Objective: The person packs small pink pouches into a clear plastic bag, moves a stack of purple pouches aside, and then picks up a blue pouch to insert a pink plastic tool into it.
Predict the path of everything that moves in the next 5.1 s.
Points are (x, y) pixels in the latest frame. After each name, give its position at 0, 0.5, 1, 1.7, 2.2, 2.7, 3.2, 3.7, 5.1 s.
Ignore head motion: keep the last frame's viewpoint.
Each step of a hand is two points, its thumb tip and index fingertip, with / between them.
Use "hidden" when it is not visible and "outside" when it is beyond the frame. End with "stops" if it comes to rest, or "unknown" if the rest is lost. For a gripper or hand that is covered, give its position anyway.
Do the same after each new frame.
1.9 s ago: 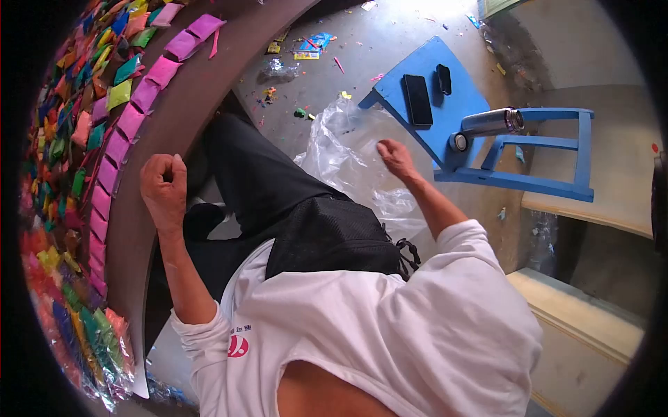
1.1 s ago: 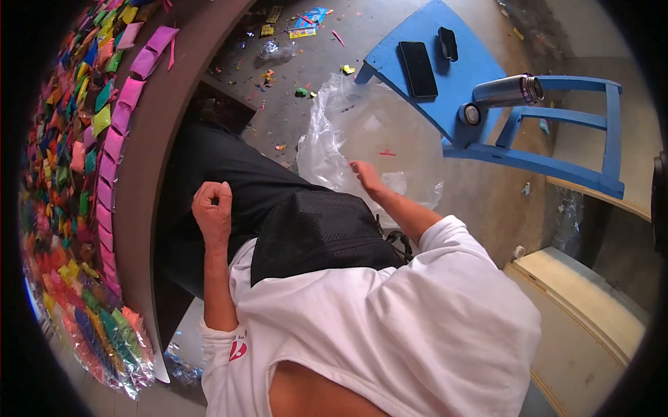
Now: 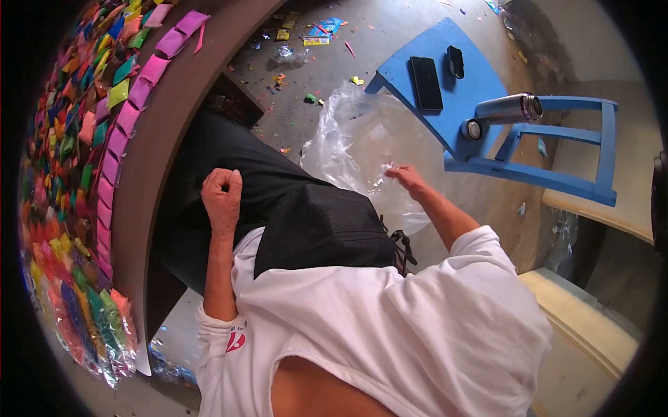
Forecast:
clear plastic bag: (384, 175) (273, 107) (171, 182) (151, 220) (147, 211) (133, 200) (132, 176) (139, 199) (133, 180)
small pink pouch: (192, 23) (192, 23) (192, 23) (192, 23) (192, 23) (192, 23) (192, 23) (192, 23) (171, 41)
left hand: (236, 171)/(230, 185) (226, 183)/(236, 191) (151, 224)/(171, 206) (127, 262)/(141, 259) (126, 247)/(140, 239) (111, 238)/(117, 224) (104, 233)/(116, 225) (109, 236)/(122, 227) (112, 238)/(125, 233)
right hand: (386, 170)/(386, 175) (310, 138)/(302, 129) (217, 210)/(200, 209) (214, 180)/(207, 169) (178, 242)/(168, 241) (153, 242)/(134, 242) (150, 244)/(144, 240) (174, 178)/(161, 157) (172, 51)/(151, 39)

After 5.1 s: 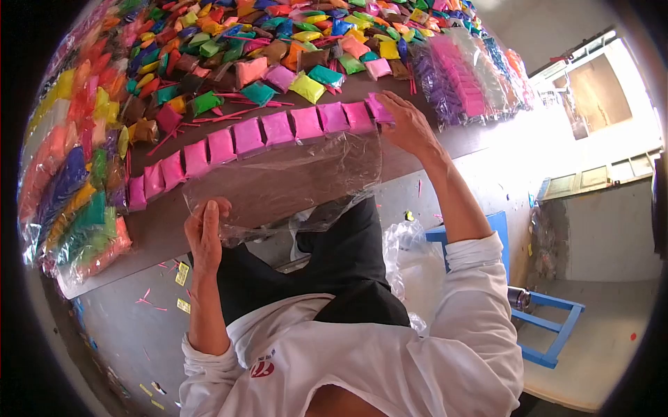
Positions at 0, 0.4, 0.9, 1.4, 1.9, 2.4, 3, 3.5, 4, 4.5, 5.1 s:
clear plastic bag: (287, 186) (277, 194) (252, 181) (279, 181) (276, 181) (284, 181) (270, 198) (280, 188) (280, 194) (277, 193) (270, 191)
small pink pouch: (380, 108) (420, 86) (258, 200) (233, 209) (221, 223) (221, 232) stops
small pink pouch: (358, 116) (358, 116) (358, 116) (358, 116) (358, 116) (358, 116) (358, 116) (356, 116) (337, 120) (364, 97) (300, 209)
small pink pouch: (333, 118) (333, 118) (333, 118) (333, 118) (333, 118) (333, 118) (333, 118) (333, 118) (327, 119) (348, 99) (264, 221)
left hand: (211, 202)/(224, 211) (207, 203)/(224, 209) (203, 205)/(223, 210) (201, 204)/(220, 204) (190, 205)/(217, 200) (203, 211)/(216, 199) (211, 207)/(221, 207) (206, 204)/(221, 205) stops
right hand: (384, 124)/(380, 94) (430, 95)/(424, 90) (262, 208)/(267, 187) (226, 223)/(236, 205) (230, 235)/(226, 206) (232, 237)/(235, 215) (305, 198)/(307, 190) (361, 130)/(350, 104) (335, 134)/(325, 97) (358, 109)/(357, 95) (277, 234)/(271, 206)

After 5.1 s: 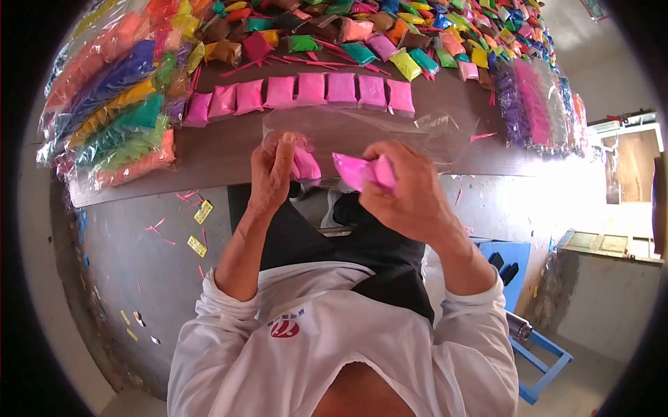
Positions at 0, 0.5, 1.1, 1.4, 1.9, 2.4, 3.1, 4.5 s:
small pink pouch: (378, 173) (342, 152) (339, 162) (346, 158) (336, 160) stops
small pink pouch: (353, 170) (326, 168) (321, 167) (324, 156) (319, 163) stops
small pink pouch: (401, 97) (401, 97) (401, 97) (401, 97) (401, 97) (401, 97) (400, 97) (425, 176)
small pink pouch: (372, 91) (372, 91) (372, 91) (372, 91) (372, 91) (372, 91) (372, 91) (405, 184)
right hand: (373, 185)/(376, 155) (337, 178)/(346, 134) (325, 188)/(326, 143) (327, 174)/(333, 140) (339, 177)/(335, 134) (417, 177)/(409, 148) (406, 116)/(398, 81) (417, 193)/(405, 158)

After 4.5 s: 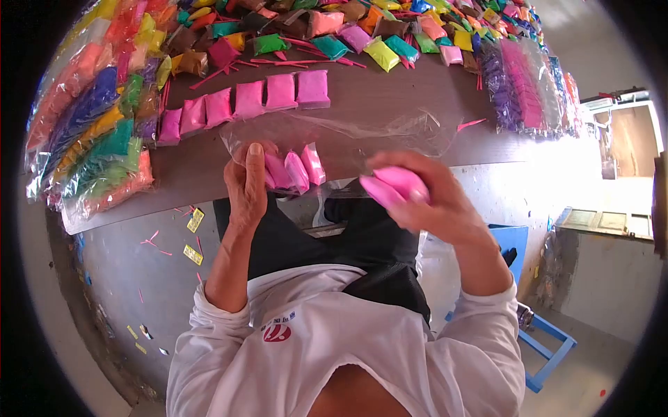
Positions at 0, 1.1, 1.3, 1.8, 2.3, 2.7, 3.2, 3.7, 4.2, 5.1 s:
clear plastic bag: (339, 151) (324, 148) (328, 149) (317, 157) (319, 148) (331, 146) (339, 144) (337, 135) (333, 136) (313, 151)
small pink pouch: (403, 183) (338, 162) (338, 162) (333, 159) (328, 158) (336, 159) (339, 160) (338, 161) (336, 162) (329, 166)
small pink pouch: (382, 192) (323, 161) stops
small pink pouch: (313, 88) (313, 88) (313, 88) (315, 92) (281, 88) (296, 33) (397, 170) (376, 151) (364, 145) (358, 153)
small pink pouch: (281, 92) (281, 92) (281, 92) (281, 92) (274, 95) (284, 41) (380, 176) (354, 152) (351, 150) (348, 159)
left hand: (255, 145)/(273, 151) (250, 149)/(268, 155) (251, 150)/(267, 153) (255, 155)/(265, 155) (254, 155)/(262, 156) (254, 155)/(263, 156) (250, 150)/(269, 154) (250, 151)/(268, 158) (254, 152)/(267, 152) (257, 159)/(263, 160)
right hand: (392, 206)/(379, 165) (378, 100)/(383, 105) (325, 67)/(330, 49) (323, 105)/(313, 73) (285, 102)/(267, 69) (295, 59)/(281, 18) (385, 189)/(384, 156) (362, 157)/(374, 144) (354, 158)/(357, 126) (234, 110)/(233, 85)

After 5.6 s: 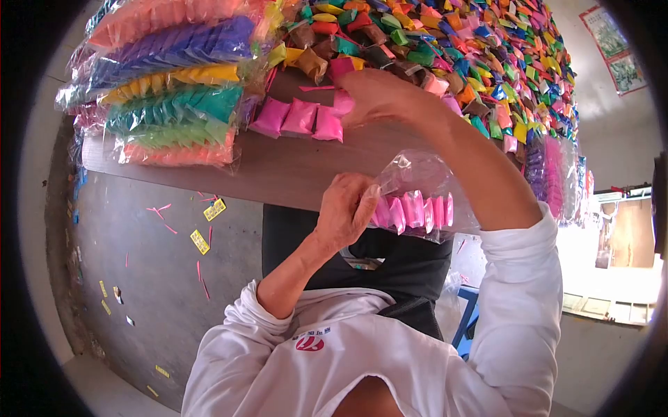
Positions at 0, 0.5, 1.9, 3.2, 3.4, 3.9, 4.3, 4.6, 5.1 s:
clear plastic bag: (417, 196) (412, 208) (426, 194) (396, 211) (393, 210) (378, 227) (417, 203) (427, 197) (431, 192)
small pink pouch: (398, 215) (397, 215) (393, 211) (383, 211) (384, 211) (391, 211) stops
small pink pouch: (343, 102) hidden (460, 206) hidden hidden hidden hidden (462, 205) (459, 204)
small pink pouch: (328, 124) (327, 127) (454, 209) hidden hidden hidden (457, 211) (456, 207) (452, 206)
small pink pouch: (300, 118) (300, 118) (300, 118) (295, 125) (301, 126) (323, 108) (345, 92) (530, 202) (491, 203)
small pink pouch: (270, 117) (270, 117) (270, 117) (270, 117) (270, 117) (259, 124) (323, 77) (506, 211) (482, 205)
left hand: (376, 193)/(375, 190) (376, 191)/(373, 189) (374, 183)/(375, 190) (375, 189)/(371, 197) (376, 190)/(371, 197) (377, 192)/(376, 193) (374, 188)/(368, 201) (371, 185)/(376, 191) (373, 182)/(373, 191)
right hand: (354, 123)/(352, 100) (345, 137)/(338, 117) (471, 212)/(479, 219) (297, 139)/(308, 119) (312, 137)/(316, 121) (267, 137)/(271, 117) (330, 108)/(342, 90) (520, 225)/(513, 192) (489, 214)/(495, 200)

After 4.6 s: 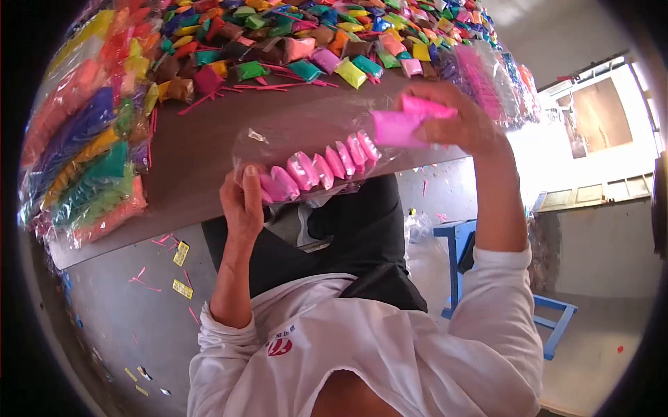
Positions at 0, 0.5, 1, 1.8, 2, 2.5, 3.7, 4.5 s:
clear plastic bag: (313, 154) (317, 148) (316, 151) (314, 152) (317, 150) (318, 153) (323, 159) (328, 156)
small pink pouch: (428, 107) (398, 130) (396, 133) (387, 135) (388, 126) (391, 140) (393, 149) (396, 146)
small pink pouch: (398, 128) (382, 136) (380, 143) (377, 145) (378, 143) (379, 148) (383, 154) (382, 152)
right hand: (419, 136)/(397, 106) (392, 141)/(397, 125) (387, 145)/(384, 130) (389, 134)/(392, 126) (393, 127)/(396, 123) (395, 141)/(406, 140) (401, 149)/(412, 158) (411, 113)/(413, 102)

